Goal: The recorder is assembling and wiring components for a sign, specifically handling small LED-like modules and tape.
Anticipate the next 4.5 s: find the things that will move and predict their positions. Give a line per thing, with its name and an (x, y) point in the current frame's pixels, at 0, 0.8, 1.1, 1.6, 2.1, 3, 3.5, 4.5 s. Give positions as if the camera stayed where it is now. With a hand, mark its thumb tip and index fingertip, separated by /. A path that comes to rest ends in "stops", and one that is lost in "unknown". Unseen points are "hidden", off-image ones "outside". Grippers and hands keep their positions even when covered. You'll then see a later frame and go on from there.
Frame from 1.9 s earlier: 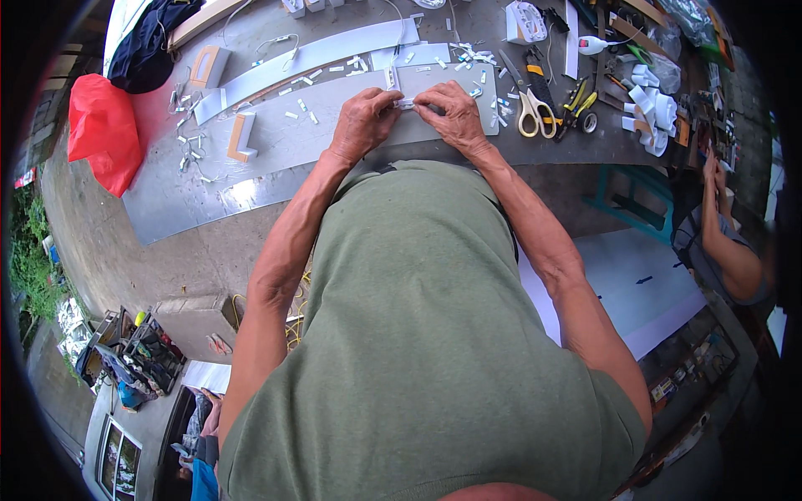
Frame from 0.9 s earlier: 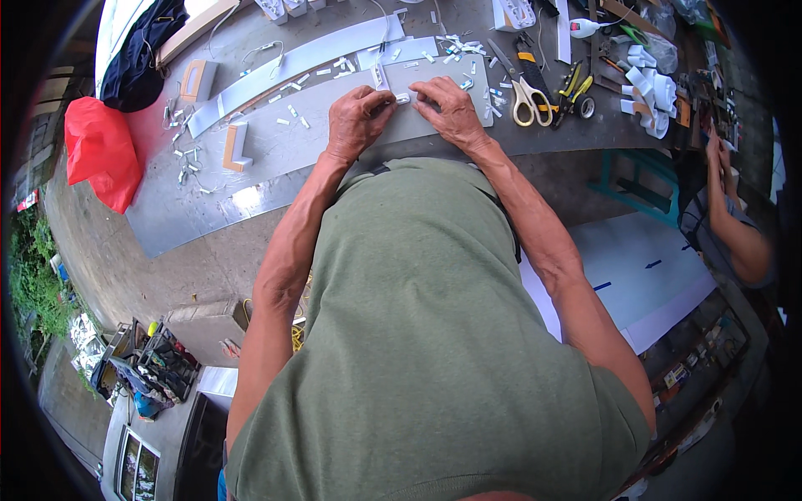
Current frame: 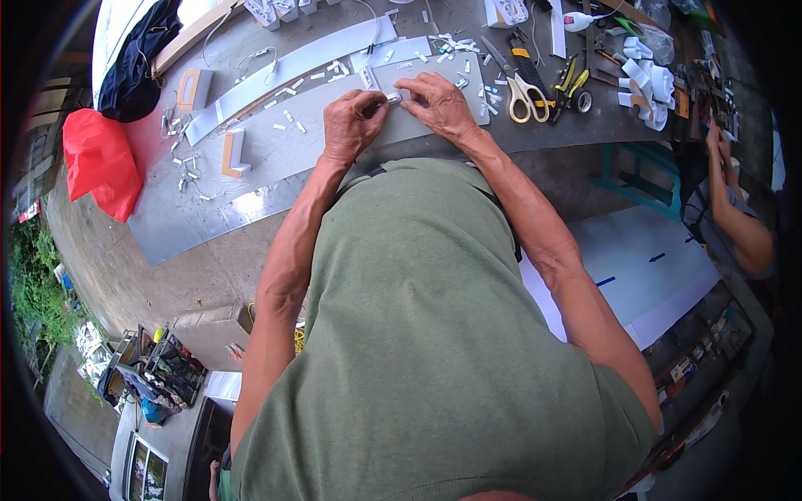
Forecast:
white L-shaped sign letter with wired LED modules: (372, 83) (372, 83) (372, 83) (372, 83) (372, 83) (372, 83) (372, 83) (392, 92)
left hand: (386, 105)/(384, 99) (383, 105)/(381, 99) (383, 106)/(381, 99) (383, 106)/(381, 100) (380, 109)/(379, 98) (382, 99)/(378, 92) (349, 106)/(350, 98) (335, 77)/(348, 69)
right hand: (405, 104)/(399, 92) (401, 102)/(397, 93) (406, 98)/(401, 89) (400, 89)/(399, 87) (391, 97)/(399, 92) (399, 81)/(404, 86) (407, 96)/(407, 83) (402, 112)/(402, 100)

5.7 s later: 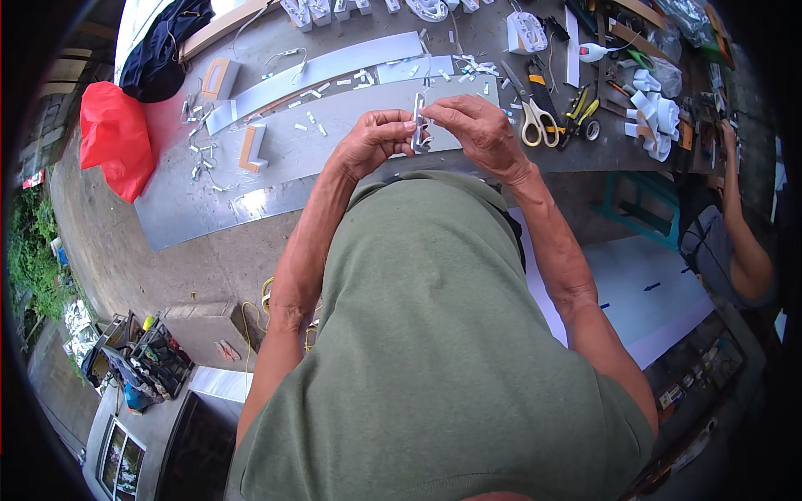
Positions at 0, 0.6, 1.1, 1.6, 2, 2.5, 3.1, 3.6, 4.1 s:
left hand: (410, 124)/(421, 123) (422, 128)/(425, 121) (427, 129)/(428, 119) (424, 128)/(425, 119) (424, 133)/(425, 125) (428, 129)/(426, 119) (424, 133)/(426, 126) (424, 134)/(424, 128) (419, 125)/(423, 118)
right hand: (442, 119)/(429, 108) (438, 126)/(436, 119) (433, 123)/(434, 127) (441, 122)/(443, 122) (436, 134)/(434, 123) (433, 126)/(435, 127) (435, 129)/(432, 122) (431, 132)/(431, 127) (432, 140)/(428, 129)

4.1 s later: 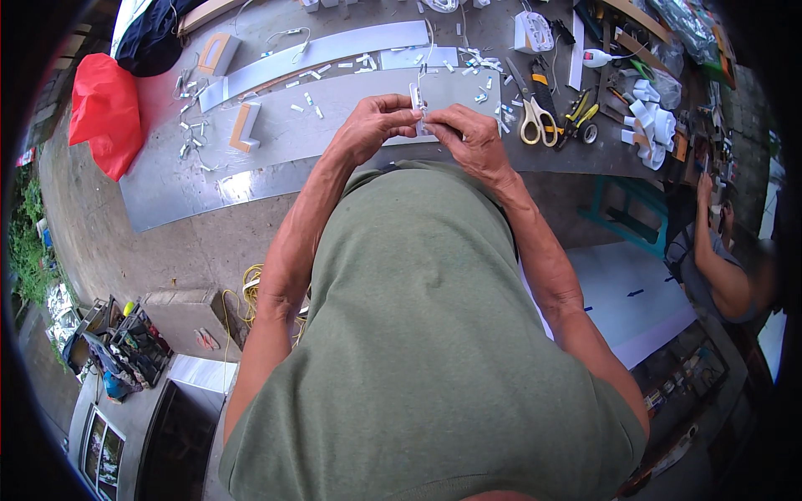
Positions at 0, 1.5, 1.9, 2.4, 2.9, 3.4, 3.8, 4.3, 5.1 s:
left hand: (418, 114)/(422, 108) (423, 119)/(430, 104) (425, 122)/(430, 108) (430, 122)/(434, 103) (430, 115)/(431, 99) (427, 119)/(426, 107) (430, 122)/(430, 109) stops
right hand: (431, 130)/(428, 118) (448, 128)/(446, 108) (445, 128)/(442, 116) (446, 119)/(444, 124) (443, 119)/(441, 125) (444, 129)/(441, 116) stops

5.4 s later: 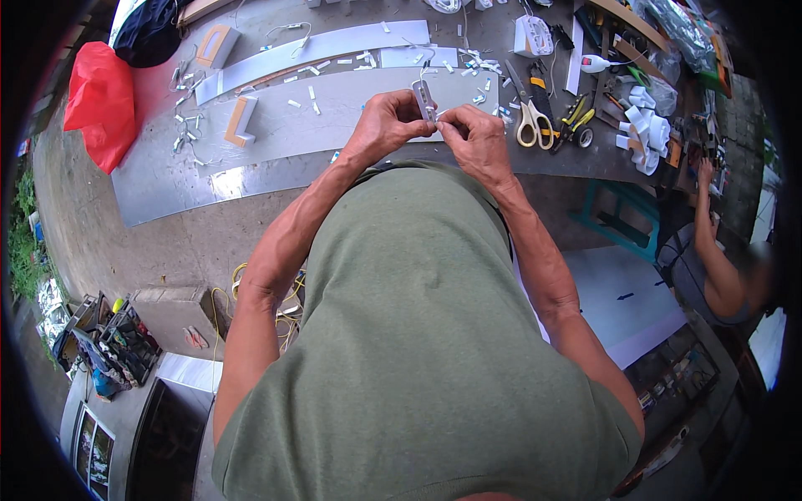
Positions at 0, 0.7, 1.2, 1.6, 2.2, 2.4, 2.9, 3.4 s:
white L-shaped sign letter with wired LED modules: (426, 103) (419, 99) (419, 101) (423, 101) (424, 106) (418, 107) (424, 101) (445, 61)
left hand: (435, 125)/(435, 109) (429, 121)/(431, 105) (428, 122)/(430, 105) (422, 104)/(432, 106) (423, 111)/(428, 112) (421, 117)/(420, 112) (426, 111)/(421, 111) (242, 125)/(215, 117)
right hand: (441, 126)/(444, 122) (444, 127)/(443, 113) (441, 131)/(437, 121) (447, 125)/(440, 111) (443, 126)/(438, 122) (438, 126)/(433, 122) (432, 132)/(429, 119) (460, 87)/(455, 75)

